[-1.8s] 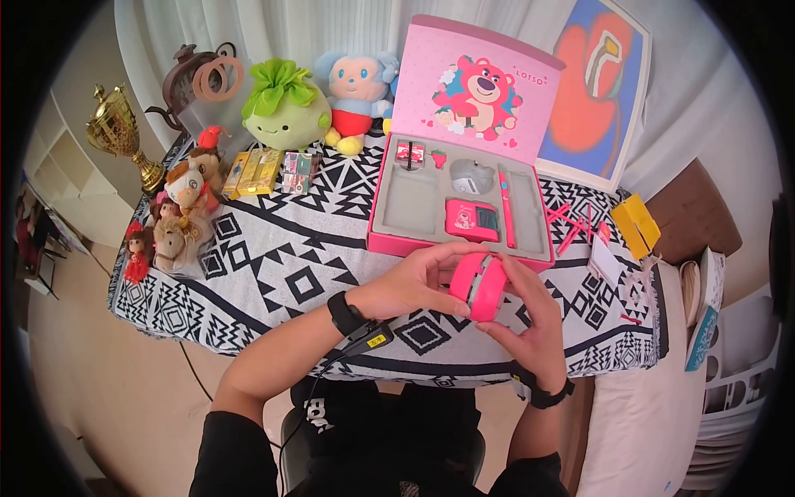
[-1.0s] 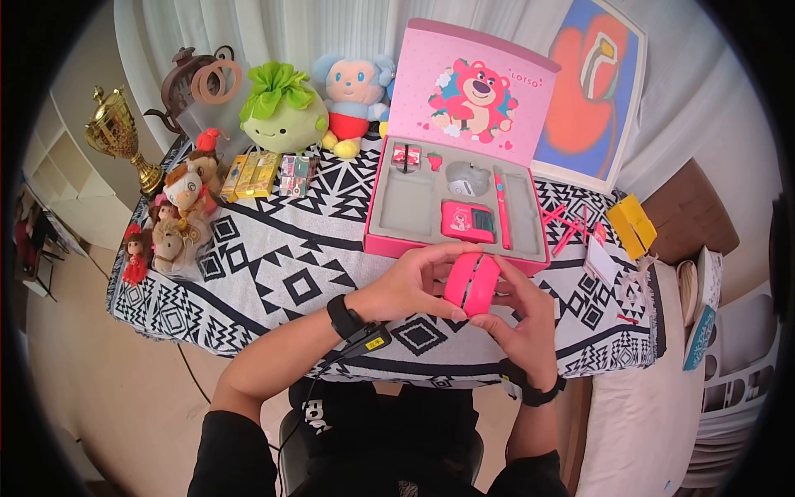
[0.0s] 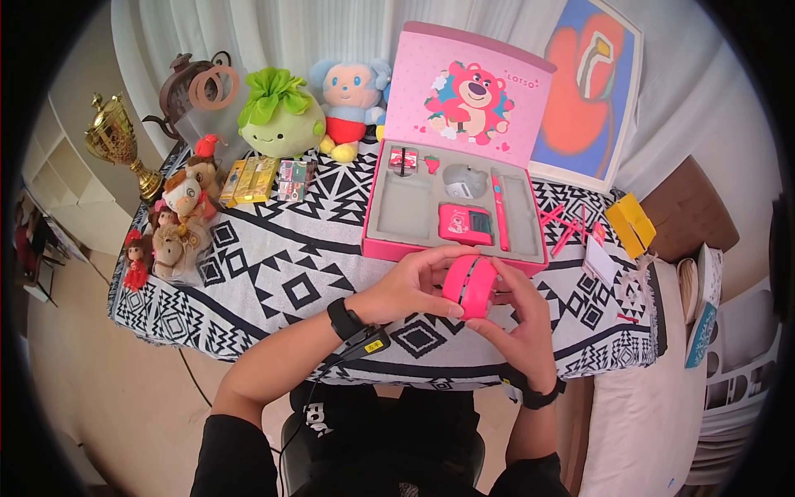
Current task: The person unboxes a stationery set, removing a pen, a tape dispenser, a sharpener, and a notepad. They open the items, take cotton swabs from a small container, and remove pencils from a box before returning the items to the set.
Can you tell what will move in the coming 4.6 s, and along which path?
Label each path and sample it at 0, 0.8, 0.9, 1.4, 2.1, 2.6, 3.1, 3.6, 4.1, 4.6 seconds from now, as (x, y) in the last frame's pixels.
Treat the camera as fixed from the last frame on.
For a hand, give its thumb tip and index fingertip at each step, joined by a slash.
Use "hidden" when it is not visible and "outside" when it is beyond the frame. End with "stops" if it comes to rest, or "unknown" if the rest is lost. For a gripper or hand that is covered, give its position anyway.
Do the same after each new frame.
round pink bear-shaped gadget: (470, 287) (471, 286) (471, 288) (474, 285) (471, 280) (497, 245) (466, 175) stops
left hand: (458, 318)/(479, 251) (459, 319)/(477, 250) (459, 321)/(479, 253) (464, 315)/(479, 249) (462, 312)/(481, 242) (458, 286)/(466, 228) (458, 287)/(473, 247) (457, 286)/(475, 251) stops
right hand: (467, 322)/(494, 259) (468, 322)/(496, 256) (467, 323)/(494, 259) (467, 318)/(497, 262) (472, 308)/(490, 263) (515, 256)/(517, 237) (481, 164)/(482, 171) (479, 177)/(483, 178) (464, 189)/(474, 179) (503, 187)/(509, 178)

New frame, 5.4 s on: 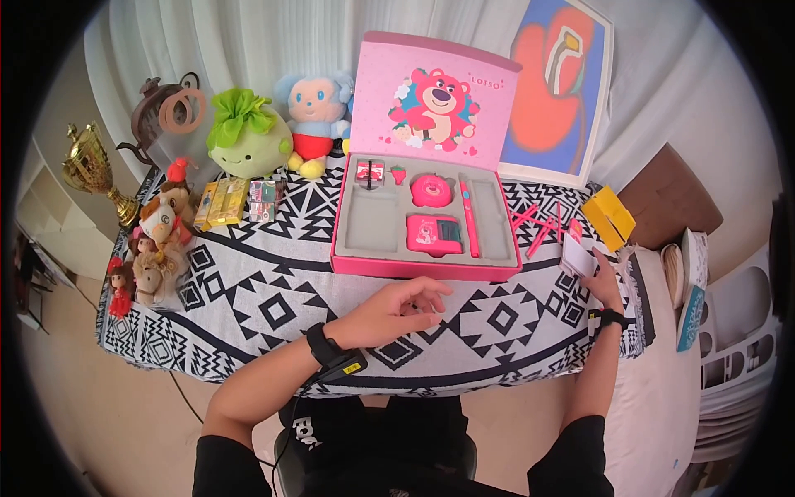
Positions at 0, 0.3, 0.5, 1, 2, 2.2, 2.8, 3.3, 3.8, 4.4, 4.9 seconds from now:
Lotso spiral notepad: (578, 256) (578, 256) (578, 265) (492, 328) (404, 294) (407, 293) (432, 315) (456, 304) (432, 304) (440, 282) (381, 215)
left hand: (437, 322)/(450, 294) (435, 323)/(450, 297) (435, 315)/(449, 292) (417, 276)/(441, 277) (385, 247)/(441, 263) (385, 245)/(437, 257) (418, 294)/(456, 311) (415, 301)/(439, 285) (432, 317)/(450, 289) (422, 315)/(446, 281) (424, 347)/(444, 342)
right hand: (584, 279)/(594, 247) (584, 283)/(593, 247) (588, 292)/(597, 257) (528, 344)/(512, 278) (423, 349)/(431, 276) (430, 347)/(438, 286) (524, 260)/(526, 244) (469, 319)/(478, 297) (468, 285)/(470, 263) (474, 262)/(472, 260) (401, 194)/(401, 197)

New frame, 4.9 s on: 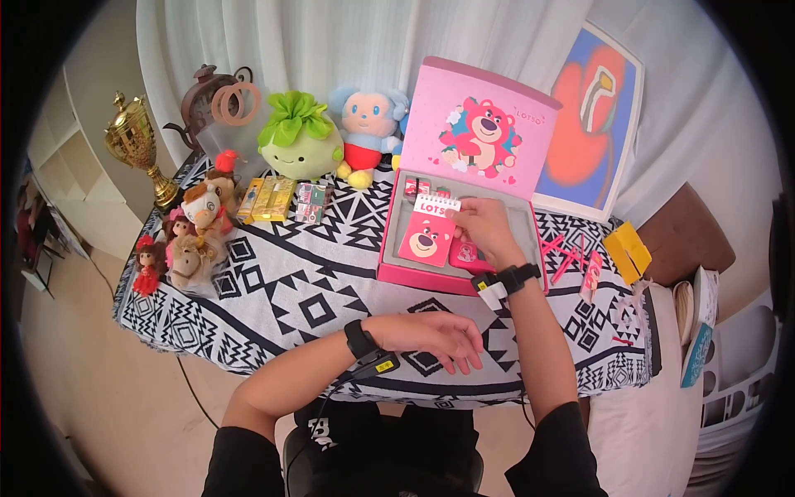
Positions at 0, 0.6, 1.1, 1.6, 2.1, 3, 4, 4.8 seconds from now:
Lotso spiral notepad: (430, 231) (412, 229) (408, 233) (431, 230) stops
pink Lotso pencil box: (591, 276) (591, 276) (591, 276) (591, 276) (594, 273) (599, 258) (457, 275) (435, 246)
pink pencil: (581, 253) (581, 253) (581, 253) (581, 253) (581, 253) (581, 253) (590, 248) (472, 306)
left hand: (462, 354)/(478, 351) (462, 357)/(478, 356) (462, 359)/(478, 357) (466, 339)/(479, 334) (461, 302)/(469, 288) (467, 308)/(479, 297) (451, 272)/(460, 253) (434, 251)/(431, 225)
right hand: (448, 213)/(447, 216) (431, 237)/(440, 213) (419, 249)/(422, 221) (444, 254)/(453, 238) (594, 282)/(595, 285) (609, 281)/(608, 283) (590, 272)/(591, 276) (498, 338)/(500, 326)

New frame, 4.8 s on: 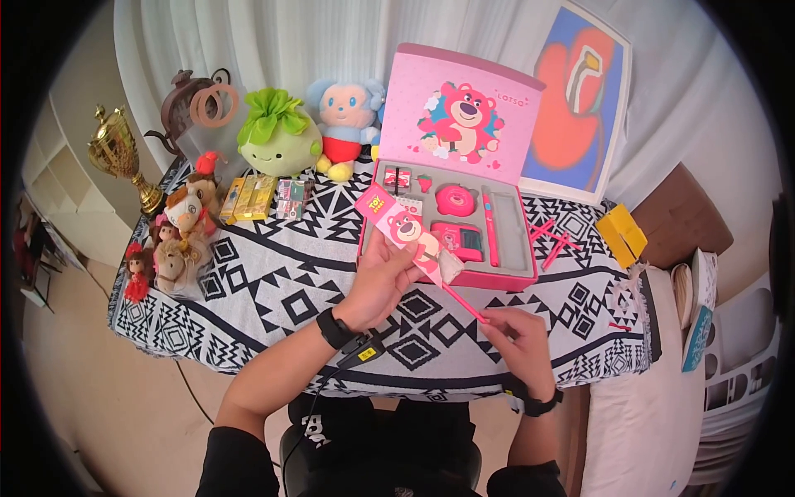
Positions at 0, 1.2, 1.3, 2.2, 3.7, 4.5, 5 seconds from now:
pink Lotso pencil box: (409, 235) (428, 250) (429, 251) (423, 247) (430, 257) (432, 253) (428, 250)
pink pencil: (554, 252) (556, 247) (556, 246) (585, 289) (455, 306) hidden hidden
pink pencil: (556, 237) (556, 237) (556, 237) (556, 237) (556, 237) (554, 242) (523, 306)
left hand: (411, 240)/(409, 213) (431, 263)/(436, 240) (432, 265)/(437, 240) (426, 256)/(432, 240) (434, 268)/(440, 251) (431, 264)/(440, 249) (429, 261)/(435, 244)
right hand: (484, 328)/(485, 316) (549, 268)/(557, 270) (554, 272)/(561, 274) (623, 319)/(621, 321) (460, 320)/(475, 309) (566, 269)/(571, 266) (548, 343)/(548, 339)

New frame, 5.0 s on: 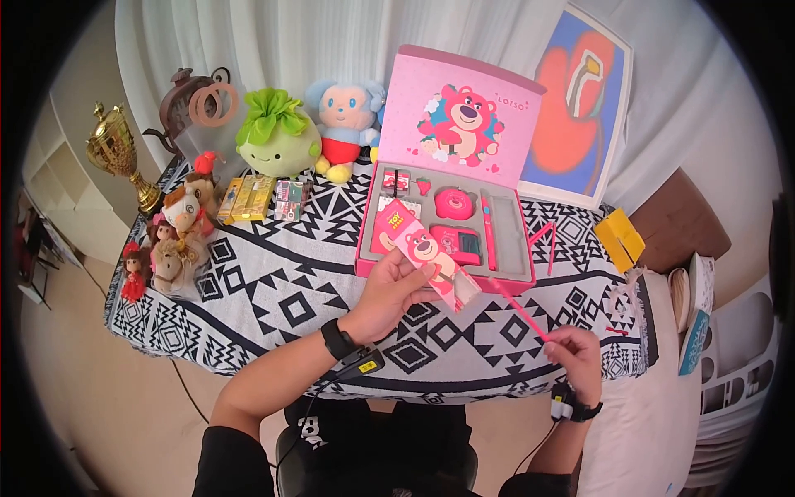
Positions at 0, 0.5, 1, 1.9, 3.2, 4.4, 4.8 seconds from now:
pink pencil: (520, 311) (475, 315) (461, 311) hidden hidden hidden hidden
pink pencil: (550, 251) (550, 251) (550, 251) (554, 248) (464, 308) hidden hidden
pink pencil: (540, 234) (540, 234) (540, 234) (540, 234) (540, 234) (540, 229) (561, 233)
left hand: (427, 265)/(434, 248) (432, 269)/(437, 250) (439, 280)/(447, 264) (432, 274)/(441, 258) (435, 274)/(439, 255) (424, 262)/(434, 253) (423, 261)/(431, 250)
right hand: (546, 347)/(546, 344) (491, 345)/(502, 344) (468, 328)/(479, 320) (550, 268)/(558, 272) (474, 332)/(480, 328) (523, 250)/(524, 245) (563, 259)/(567, 257)

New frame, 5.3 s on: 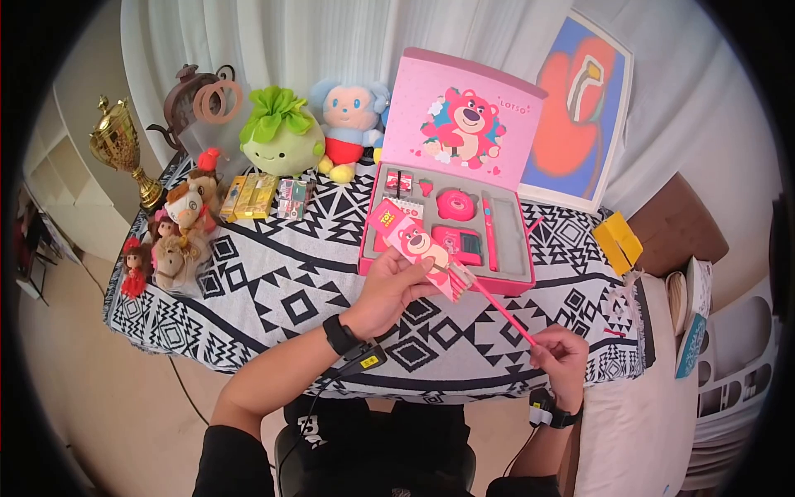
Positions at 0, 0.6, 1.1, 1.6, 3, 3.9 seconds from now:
pink Lotso pencil box: (421, 250) (432, 257) (438, 268) (432, 261) (423, 252) (438, 268)
pink pencil: (504, 313) (468, 301) (461, 309) hidden hidden hidden
pink pencil: (534, 225) (534, 225) (534, 225) (535, 225) (498, 318) (476, 307)
left hand: (426, 260)/(433, 249) (436, 273)/(441, 259) (441, 283)/(449, 269) (433, 271)/(443, 260) (430, 264)/(435, 253) (441, 281)/(450, 267)
right hand: (534, 346)/(534, 341) (480, 327)/(486, 320) (470, 320)/(484, 310) (520, 241)/(520, 234) (525, 354)/(525, 352) (483, 329)/(495, 311)

